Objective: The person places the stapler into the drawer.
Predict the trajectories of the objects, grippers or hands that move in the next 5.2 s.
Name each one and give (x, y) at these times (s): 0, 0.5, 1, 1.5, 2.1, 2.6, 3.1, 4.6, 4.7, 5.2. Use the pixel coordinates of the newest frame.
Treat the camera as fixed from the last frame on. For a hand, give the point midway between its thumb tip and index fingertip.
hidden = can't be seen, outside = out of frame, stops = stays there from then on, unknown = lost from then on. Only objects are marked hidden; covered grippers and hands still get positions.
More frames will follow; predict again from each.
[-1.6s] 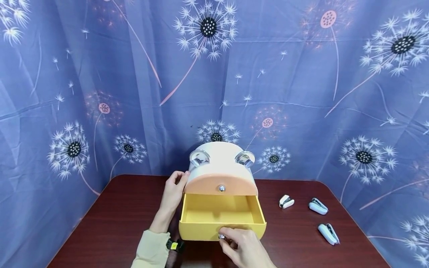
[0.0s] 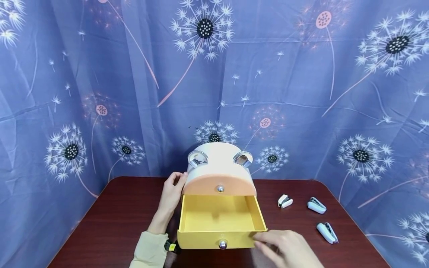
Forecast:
light blue mini stapler: (327, 233) (327, 233) (327, 233) (324, 228) (323, 226) (319, 209) (313, 201) (200, 219) (198, 219) (195, 225)
right hand: (256, 243) (297, 211) (317, 213) (325, 226) (326, 227) (322, 212) (314, 201) (203, 219) (200, 219) (200, 226)

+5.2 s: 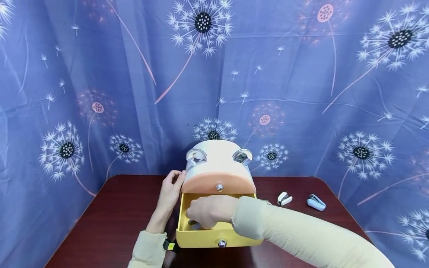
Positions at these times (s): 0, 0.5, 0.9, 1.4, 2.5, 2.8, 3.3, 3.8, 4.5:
light blue mini stapler: (316, 203) (316, 203) (316, 203) (316, 203) (316, 203) (316, 203) (316, 202) (314, 201) (317, 186)
right hand: (199, 225) (196, 226) (201, 219) (218, 204) (320, 184) (329, 191) (318, 199) (317, 203) (316, 187)

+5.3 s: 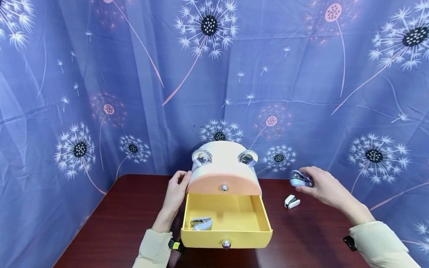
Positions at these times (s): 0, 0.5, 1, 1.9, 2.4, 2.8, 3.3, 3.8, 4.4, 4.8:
light blue mini stapler: (301, 179) (279, 187) (252, 208) (229, 222) (225, 223) stops
right hand: (299, 180) (280, 190) (252, 209) (228, 224) (226, 227) (233, 220) (275, 199) (287, 188) (286, 200) (287, 203)

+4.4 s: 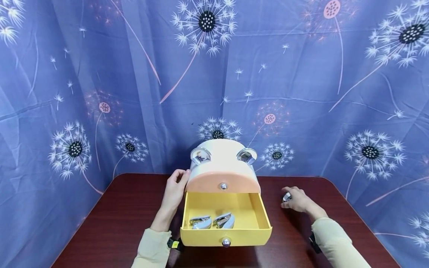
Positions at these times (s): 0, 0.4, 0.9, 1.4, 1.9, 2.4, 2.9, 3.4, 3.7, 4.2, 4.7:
white mini stapler: (287, 197) (287, 199) (289, 203) (289, 202) (289, 194) (267, 196) (241, 208) (239, 213) (238, 212) stops
right hand: (284, 198) (285, 200) (288, 204) (288, 202) (285, 194) (263, 202) (240, 216) (238, 217) (239, 214) (236, 215) (231, 219)

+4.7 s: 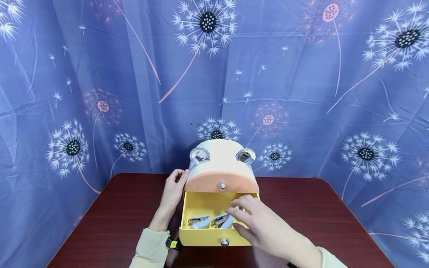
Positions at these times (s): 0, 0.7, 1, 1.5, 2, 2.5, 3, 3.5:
yellow drawer with silver knob: (224, 222) (224, 222) (224, 222) (223, 219) (221, 212) (221, 206) (220, 202) (220, 200)
light blue mini stapler: (199, 222) (199, 222) (199, 222) (199, 218) (199, 207) (201, 197) hidden hidden
light blue mini stapler: (223, 221) (223, 221) (223, 221) (221, 217) (221, 207) (221, 197) hidden hidden
white mini stapler: (239, 208) (239, 208) (239, 208) (238, 207) (236, 200) (237, 196) hidden hidden
right hand: (231, 219) (227, 251) (230, 249) (227, 245) (226, 231) (225, 220) (224, 213) (224, 211)

